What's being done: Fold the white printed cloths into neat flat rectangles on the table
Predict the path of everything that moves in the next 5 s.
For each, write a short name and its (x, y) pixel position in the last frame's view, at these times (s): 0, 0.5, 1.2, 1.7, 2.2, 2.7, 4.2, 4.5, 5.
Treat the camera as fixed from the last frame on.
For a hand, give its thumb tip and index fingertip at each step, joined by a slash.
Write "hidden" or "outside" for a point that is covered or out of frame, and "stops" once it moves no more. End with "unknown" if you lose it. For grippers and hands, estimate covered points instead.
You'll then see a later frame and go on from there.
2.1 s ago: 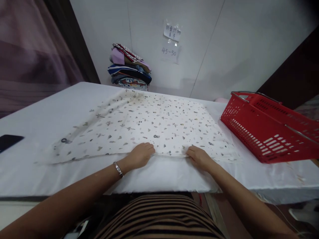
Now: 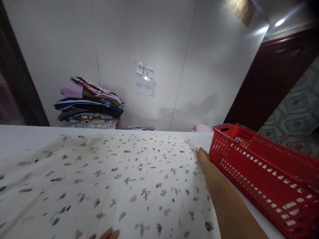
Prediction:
white printed cloth: (117, 176) (117, 179) (103, 190) (107, 188) (105, 190) (104, 190) (113, 210) (113, 210) (96, 218)
right hand: (196, 151)/(198, 151) (207, 165)/(209, 168) (229, 197)/(229, 198) (232, 206)/(234, 208) (234, 219)/(242, 230) (236, 221)/(242, 221) unknown

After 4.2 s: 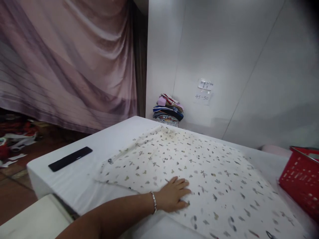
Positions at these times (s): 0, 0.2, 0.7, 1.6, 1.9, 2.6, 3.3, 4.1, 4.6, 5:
white printed cloth: (189, 166) (189, 166) (182, 164) (192, 166) (190, 166) (166, 162) (162, 152) (159, 153) (158, 156) (161, 156)
left hand: (189, 209)/(193, 193) (173, 181)/(175, 171) (138, 141)/(136, 141) (158, 167)/(154, 168) (151, 180)/(150, 179) (119, 152)/(121, 153) (106, 157)/(110, 154) (88, 164)/(92, 165) (93, 168)/(91, 171) (92, 172)/(90, 173)

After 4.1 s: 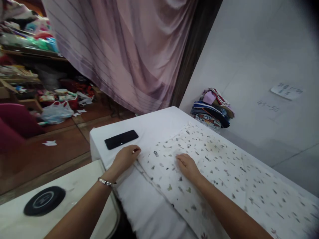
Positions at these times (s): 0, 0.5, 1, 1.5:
white printed cloth: (224, 178) (225, 185) (229, 186) (230, 179)
left hand: (138, 152)/(140, 153) (141, 158)/(139, 160) (139, 161)/(136, 160) (136, 158)/(135, 156)
right hand: (178, 160)/(174, 159) (159, 187)/(157, 188) (159, 192)/(158, 192) (162, 191)/(159, 193)

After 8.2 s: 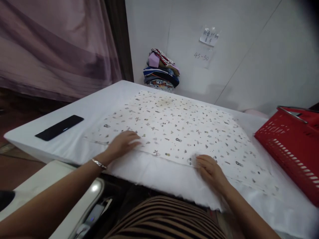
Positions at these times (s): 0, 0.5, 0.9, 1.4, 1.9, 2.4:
left hand: (143, 144)/(143, 141) (156, 150)/(157, 150) (155, 147)/(155, 148) (154, 152)/(154, 153) (154, 150)/(154, 152) (151, 149)/(156, 151)
right hand: (202, 167)/(197, 160) (190, 161)/(186, 160) (190, 160)/(187, 160) (189, 165)/(185, 164) (195, 164)/(186, 162) (194, 165)/(184, 162)

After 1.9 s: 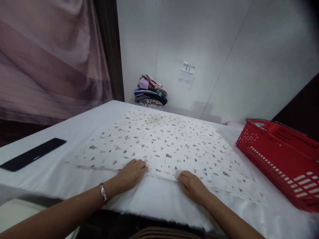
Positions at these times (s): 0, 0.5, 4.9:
white printed cloth: (164, 139) (162, 139) (158, 143)
right hand: (186, 180)/(178, 179) (185, 181)/(175, 179) (172, 122)/(176, 121)

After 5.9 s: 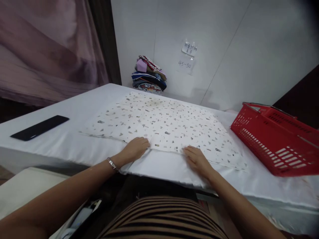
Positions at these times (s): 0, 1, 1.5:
white printed cloth: (162, 121) (173, 121) (171, 122)
left hand: (145, 147)/(149, 149) (157, 149)/(157, 152) (126, 146)/(127, 146)
right hand: (186, 158)/(182, 152) (176, 154)/(169, 150) (169, 155)/(163, 153)

